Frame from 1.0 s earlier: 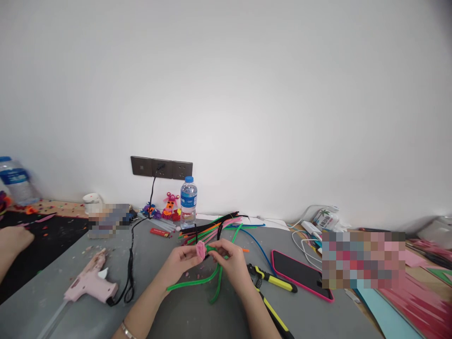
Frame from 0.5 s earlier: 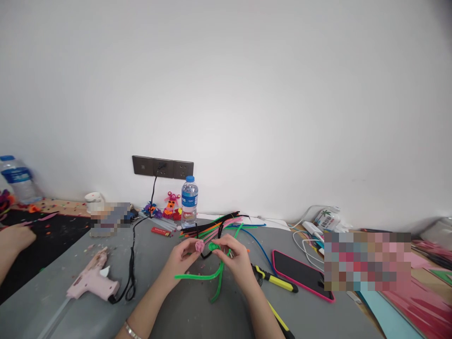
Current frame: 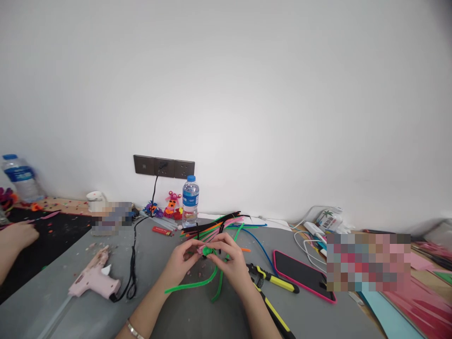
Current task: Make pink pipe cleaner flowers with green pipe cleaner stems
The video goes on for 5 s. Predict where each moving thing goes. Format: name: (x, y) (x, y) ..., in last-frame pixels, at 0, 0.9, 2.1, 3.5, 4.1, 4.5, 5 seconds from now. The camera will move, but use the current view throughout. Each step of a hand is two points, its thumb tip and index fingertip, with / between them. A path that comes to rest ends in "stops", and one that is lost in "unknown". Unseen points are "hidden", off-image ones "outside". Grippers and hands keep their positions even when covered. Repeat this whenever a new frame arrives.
pink pipe cleaner flower with green stem: (205, 250) (205, 244) (204, 268) (203, 274) (203, 270) stops
left hand: (203, 252)/(206, 248) (205, 250)/(205, 248) (208, 258)/(209, 262) stops
right hand: (208, 253)/(205, 247) (220, 243)/(218, 234) (216, 269)/(223, 270) (219, 255)/(224, 269) (219, 255)/(223, 267) (222, 248)/(224, 261) (228, 241)/(227, 253)

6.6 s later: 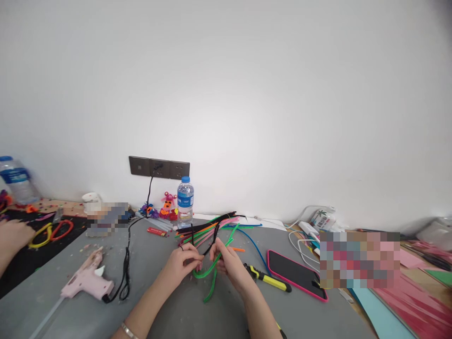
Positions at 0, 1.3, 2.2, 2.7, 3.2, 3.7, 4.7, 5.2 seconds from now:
pink pipe cleaner flower with green stem: (197, 270) (196, 274) (196, 274) (199, 270) (199, 262) (196, 259) (196, 248) (191, 239)
left hand: (200, 260)/(204, 264) (201, 260)/(203, 272) (200, 262)/(205, 260) (200, 263)/(203, 250) (198, 251)/(197, 244) (197, 248)/(198, 247) (192, 244)/(191, 243) (186, 241)/(185, 236)
right hand: (215, 237)/(213, 259) (212, 241)/(211, 258) (212, 242)/(212, 257) (213, 241)/(214, 256) (217, 237)/(216, 250) (217, 236)/(215, 251) (202, 250)/(203, 254) (220, 237)/(216, 240)

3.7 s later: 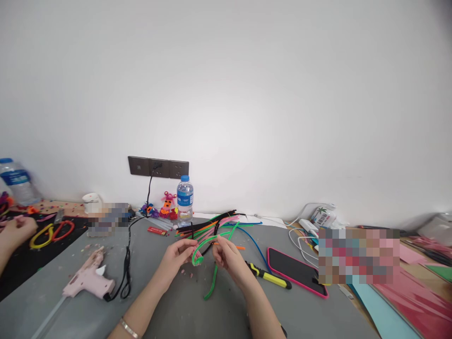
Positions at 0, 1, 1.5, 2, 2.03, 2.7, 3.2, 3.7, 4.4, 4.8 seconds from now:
pink pipe cleaner flower with green stem: (196, 257) (196, 247) (191, 238) (195, 243) (195, 243) (193, 241) (201, 262) (199, 272) stops
left hand: (196, 246)/(198, 245) (192, 243)/(191, 242) (186, 240)/(185, 235) (190, 241)/(187, 242) (191, 241)/(187, 242) (189, 240)/(185, 240) (203, 255)/(199, 251) (203, 263)/(205, 264) (199, 266)/(204, 266) (198, 264)/(204, 260)
right hand: (217, 235)/(215, 249) (202, 249)/(203, 253) (219, 236)/(216, 239) (207, 244)/(203, 243) (206, 245)/(203, 244) (220, 235)/(224, 247) (226, 230)/(216, 243) (209, 243)/(212, 263) (213, 242)/(214, 259) (210, 248)/(207, 249)

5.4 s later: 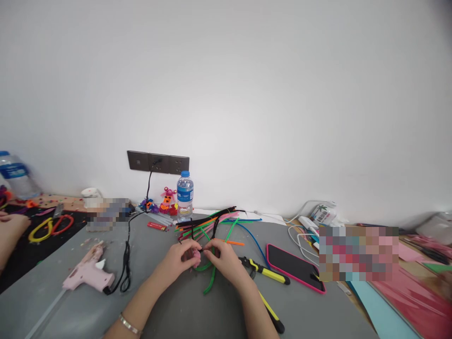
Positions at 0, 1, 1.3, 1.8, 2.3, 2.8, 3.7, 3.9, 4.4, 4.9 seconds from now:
left hand: (198, 258)/(201, 254) (192, 260)/(202, 250) (193, 260)/(203, 252) (196, 260)/(202, 262) (199, 257)/(205, 255) (201, 258)/(205, 257) (198, 247)/(199, 246) (200, 255)/(202, 254) (198, 259)/(204, 265) (199, 261)/(202, 267)
right hand: (206, 252)/(203, 253) (202, 266)/(203, 267) (203, 270)/(205, 271) (206, 266)/(204, 267) (210, 262)/(207, 261) (210, 254)/(208, 256) (210, 241)/(210, 248) (209, 246)/(209, 249) stops

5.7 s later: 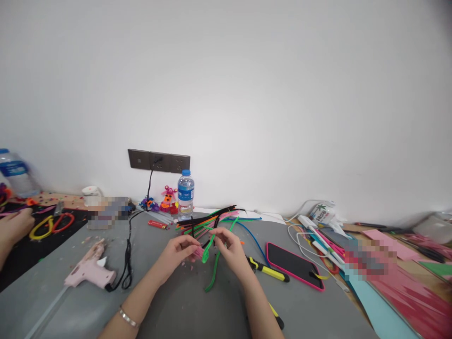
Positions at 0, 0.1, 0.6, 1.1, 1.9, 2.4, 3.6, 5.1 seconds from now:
pink pipe cleaner flower with green stem: (202, 254) (203, 255) (199, 252) (196, 239) (194, 234) (206, 248) (209, 264) (199, 241)
left hand: (200, 246)/(200, 247) (199, 247)/(199, 248) (196, 250)/(191, 249) (192, 241)/(186, 241) (188, 239)/(191, 240) (198, 250)/(201, 249) (206, 264)/(206, 263) (196, 245)/(194, 240)
right hand: (215, 237)/(209, 236) (214, 238)/(208, 237) (212, 238)/(209, 241) (207, 241)/(208, 247) (205, 243)/(206, 244) (216, 233)/(214, 237) (217, 233)/(215, 234) (205, 240)/(204, 248)

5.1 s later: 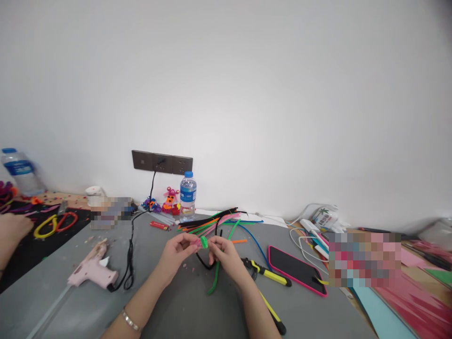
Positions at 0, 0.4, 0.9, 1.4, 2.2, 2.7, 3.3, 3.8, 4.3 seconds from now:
pink pipe cleaner flower with green stem: (201, 243) (196, 236) (203, 247) (208, 258) (208, 260) (206, 252) (203, 245) (199, 242) (195, 241)
left hand: (198, 246)/(196, 242) (192, 240)/(191, 239) (197, 249)/(201, 251) (205, 260)/(203, 260) (205, 260)/(205, 261) (203, 252)/(202, 250) (200, 248)/(197, 244) (197, 245)/(192, 244) (194, 244)/(191, 243)
right hand: (206, 241)/(206, 249) (203, 246)/(206, 247) (207, 242)/(209, 246) (211, 243)/(213, 248) (210, 245)/(215, 247) (210, 243)/(214, 248) (207, 244)/(210, 249) (201, 248)/(205, 256) (199, 248)/(204, 253)

